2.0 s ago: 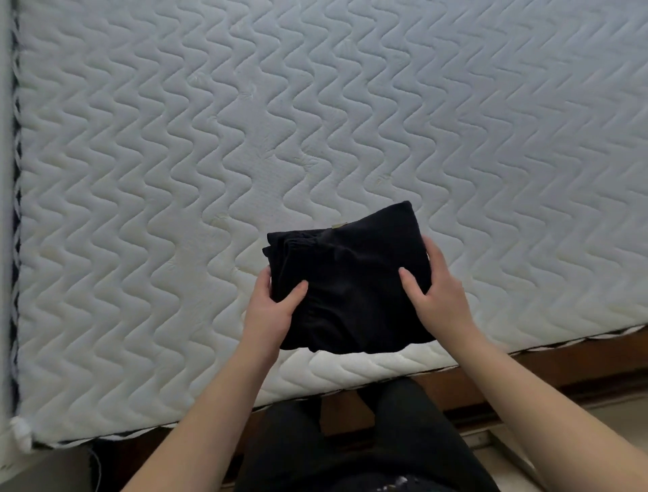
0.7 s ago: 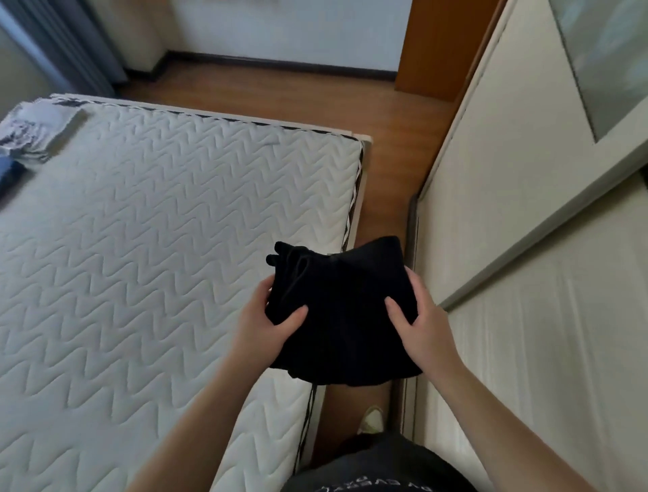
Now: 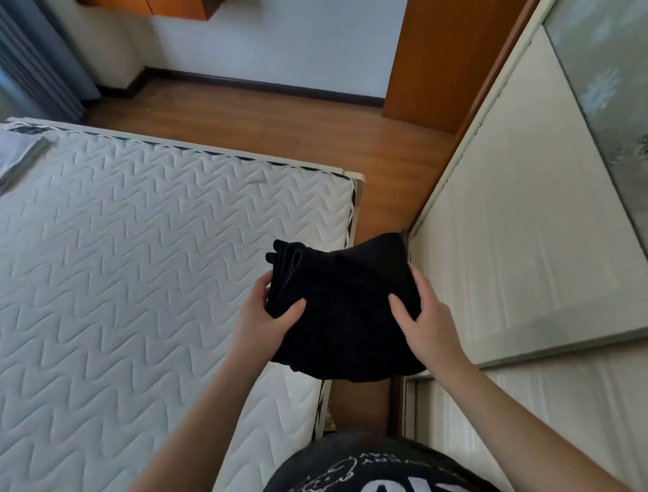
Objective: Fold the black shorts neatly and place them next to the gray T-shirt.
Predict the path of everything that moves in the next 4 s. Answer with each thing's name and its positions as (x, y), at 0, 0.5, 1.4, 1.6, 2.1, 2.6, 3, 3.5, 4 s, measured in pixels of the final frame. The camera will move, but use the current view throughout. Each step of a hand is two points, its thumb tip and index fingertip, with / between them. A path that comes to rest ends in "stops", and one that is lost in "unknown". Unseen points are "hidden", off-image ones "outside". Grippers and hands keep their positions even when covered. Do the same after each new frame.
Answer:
folded black shorts: (345, 310) (332, 227) (322, 105) (322, 105) (348, 80) (347, 51) (336, 47) (347, 17) (330, 1)
left hand: (306, 300)/(285, 271) (300, 220)/(283, 194) (301, 106)/(281, 97) (301, 107)/(284, 95) (329, 72)/(314, 67) (332, 49)/(317, 46) (320, 48)/(305, 44) (328, 18)/(315, 16) (315, 1)/(301, 3)
right hand: (391, 295)/(405, 261) (369, 211)/(381, 187) (341, 93)/(337, 79) (341, 94)/(339, 81) (368, 73)/(368, 62) (358, 43)/(354, 36) (350, 38)/(344, 30) (360, 6)/(354, 3) outside

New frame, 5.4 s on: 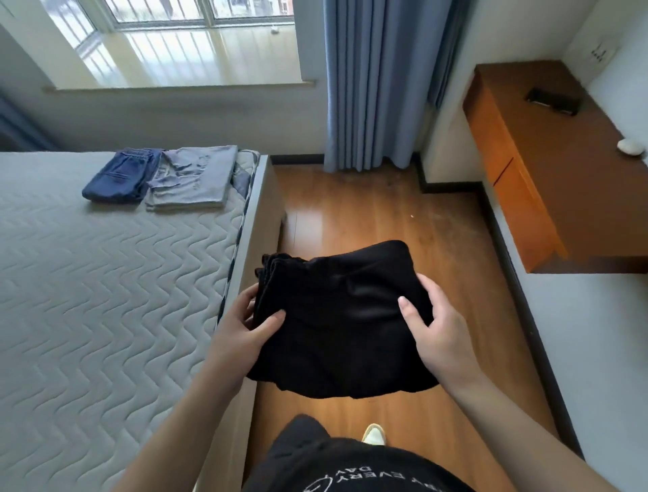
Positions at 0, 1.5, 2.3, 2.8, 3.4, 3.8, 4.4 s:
folded black shorts: (341, 323) (318, 55) (259, 18) (246, 5) (189, 21) (162, 31) (129, 50)
left hand: (284, 311)/(271, 282) (287, 54)/(282, 40) (235, 19)/(225, 20) (224, 10)/(213, 14) (170, 32)/(156, 37) (147, 49)/(132, 50) (119, 66)/(102, 60)
right hand: (403, 299)/(412, 273) (345, 52)/(351, 46) (281, 11)/(280, 2) (264, 2)/outside (200, 14)/(192, 5) (171, 25)/(159, 13) (134, 49)/(120, 44)

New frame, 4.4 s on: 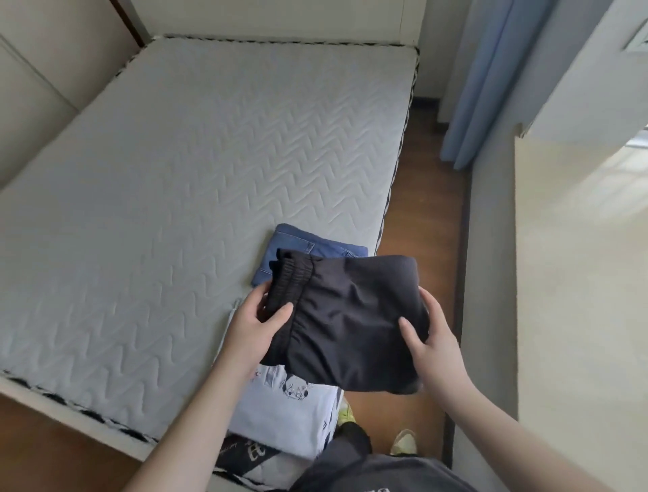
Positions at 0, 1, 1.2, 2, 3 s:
folded black shorts: (347, 321) (311, 254) (308, 256) (313, 257) (309, 252)
left hand: (291, 304)/(285, 277) (279, 244)/(278, 229) (281, 248)/(271, 232) (284, 241)/(275, 230) (284, 262)/(284, 245)
right hand: (400, 317)/(415, 286) (341, 270)/(346, 263) (343, 269)/(347, 262) (351, 250)/(361, 243) (300, 272)/(316, 251)

